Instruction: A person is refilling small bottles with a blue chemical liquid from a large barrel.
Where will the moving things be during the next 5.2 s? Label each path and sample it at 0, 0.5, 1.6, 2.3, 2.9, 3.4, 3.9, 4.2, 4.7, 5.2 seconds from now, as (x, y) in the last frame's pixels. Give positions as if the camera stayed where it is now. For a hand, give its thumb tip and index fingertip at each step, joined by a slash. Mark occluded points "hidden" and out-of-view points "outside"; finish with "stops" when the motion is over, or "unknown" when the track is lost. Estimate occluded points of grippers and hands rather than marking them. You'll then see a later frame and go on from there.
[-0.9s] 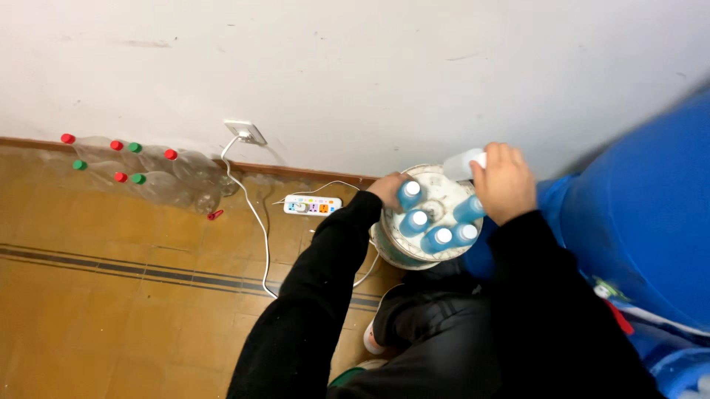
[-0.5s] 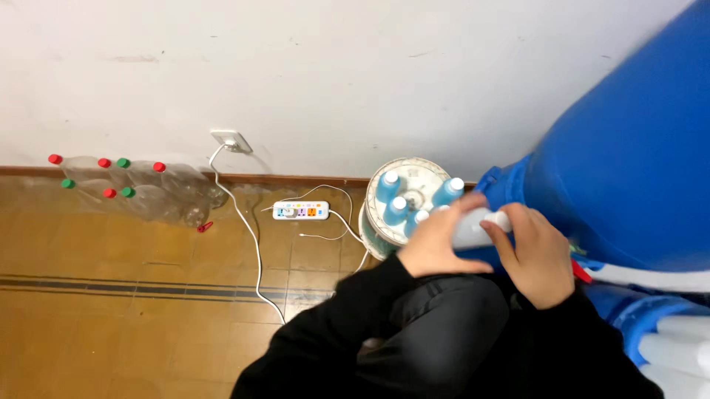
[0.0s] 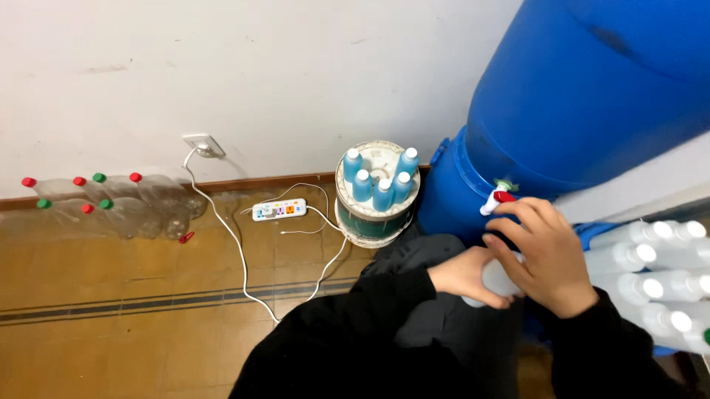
small translucent plastic bottle: (496, 280) (500, 330) (475, 219) (474, 219) (476, 220) stops
white bottle cap: hidden hidden hidden hidden (504, 261) (492, 277) (497, 277) stops
left hand: (506, 301)/(518, 278) (494, 337)/(538, 339) (483, 236)/(475, 212) (482, 236)/(476, 212) (484, 237)/(478, 211) (488, 236)/(485, 208) (486, 236)/(481, 208) stops
right hand: (491, 243)/(491, 236) (559, 284)/(544, 274) (498, 206)/(521, 216) (488, 197)/(491, 226) (493, 244)/(493, 263) (481, 267)/(492, 280) (488, 266)/(487, 265) (481, 265)/(493, 279) (487, 266)/(495, 276) (492, 263)/(511, 264)

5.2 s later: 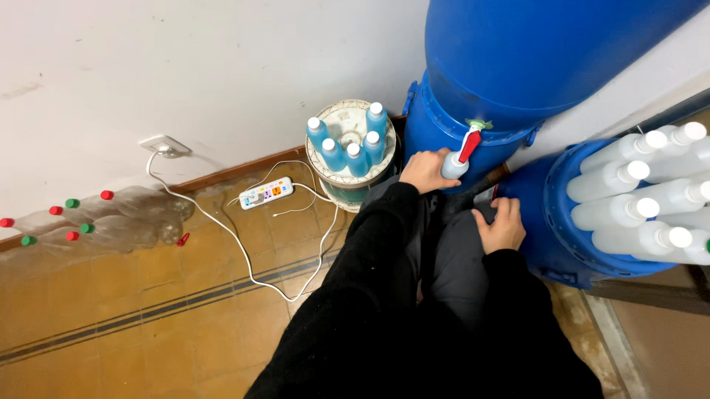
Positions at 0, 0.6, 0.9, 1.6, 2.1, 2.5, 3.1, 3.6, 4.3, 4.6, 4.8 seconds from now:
small translucent plastic bottle: (454, 166) (454, 166) (455, 168) (460, 166) (460, 166) (459, 165) (455, 169) (425, 179) (374, 212) (369, 210) (364, 210)
white bottle cap: (485, 225) (491, 227) hidden hidden hidden hidden hidden hidden (379, 197) (367, 199) (368, 199)
left hand: (459, 185)/(451, 156) (459, 185)/(451, 156) (461, 186)/(453, 158) (465, 184)/(459, 156) (465, 184)/(461, 156) (463, 182)/(459, 154) (459, 184)/(456, 155) (433, 193)/(427, 163) (385, 232)/(385, 189) (378, 231)/(376, 182) (376, 232)/(375, 192)
right hand: (474, 210)/(494, 207) (470, 218)/(482, 216) (480, 164)/(482, 190) (461, 158)/(490, 158) (460, 160)/(484, 166) (464, 160)/(484, 164) (494, 140)/(490, 133) (438, 177)/(433, 159) (368, 217)/(383, 196) (365, 191)/(365, 185) (371, 201)/(360, 189)

